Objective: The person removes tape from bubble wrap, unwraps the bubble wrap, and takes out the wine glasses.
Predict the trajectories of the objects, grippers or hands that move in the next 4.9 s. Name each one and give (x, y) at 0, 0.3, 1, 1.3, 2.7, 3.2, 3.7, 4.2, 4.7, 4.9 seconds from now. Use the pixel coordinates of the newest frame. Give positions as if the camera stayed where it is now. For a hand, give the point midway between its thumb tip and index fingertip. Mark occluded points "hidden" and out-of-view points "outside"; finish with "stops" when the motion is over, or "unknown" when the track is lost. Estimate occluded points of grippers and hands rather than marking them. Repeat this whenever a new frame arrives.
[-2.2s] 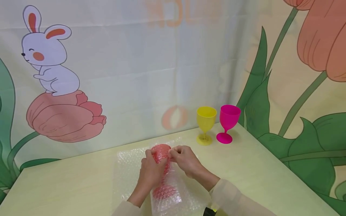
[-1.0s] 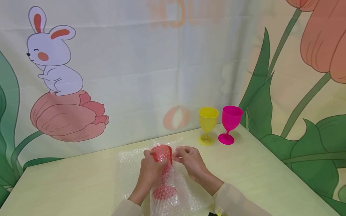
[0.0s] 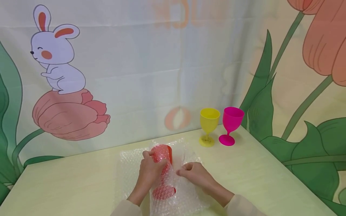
left hand: (157, 152) (155, 151) (155, 149) (157, 148) (159, 147) (158, 147) (153, 149) (149, 150) stops
right hand: (174, 164) (177, 164) (181, 164) (181, 166) (174, 166) (170, 162) (166, 160) (164, 159) (163, 156) (161, 156)

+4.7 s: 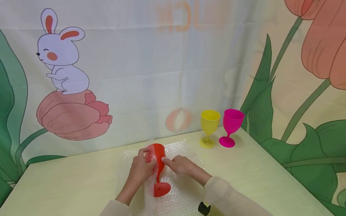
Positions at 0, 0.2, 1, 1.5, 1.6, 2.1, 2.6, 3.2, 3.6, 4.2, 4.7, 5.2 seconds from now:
red plastic goblet: (159, 167) (159, 167) (157, 167) (155, 168) (155, 168) (154, 168) (152, 168) stops
left hand: (150, 151) (150, 151) (148, 151) (147, 151) (147, 152) (144, 153) (142, 154) (141, 153) (141, 154) (138, 156) (136, 155) (133, 161)
right hand: (164, 157) (162, 157) (159, 159) (157, 159) (156, 159) (153, 159) (151, 160) (149, 161) (148, 163) (149, 166) stops

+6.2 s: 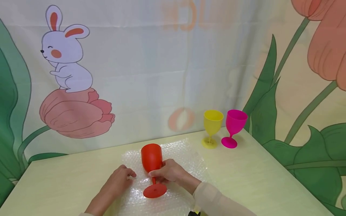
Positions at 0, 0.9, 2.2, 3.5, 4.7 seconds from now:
red plastic goblet: (153, 168) (154, 169) (167, 188) (210, 161) (241, 139)
right hand: (152, 166) (151, 171) (158, 183) (195, 162) (223, 140)

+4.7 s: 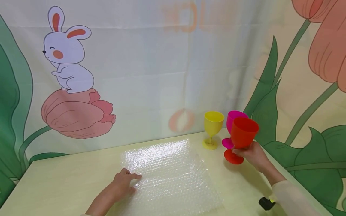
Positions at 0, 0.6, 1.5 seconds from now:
red plastic goblet: (241, 140) (232, 141) (231, 144)
right hand: (223, 141) (217, 142) (216, 146)

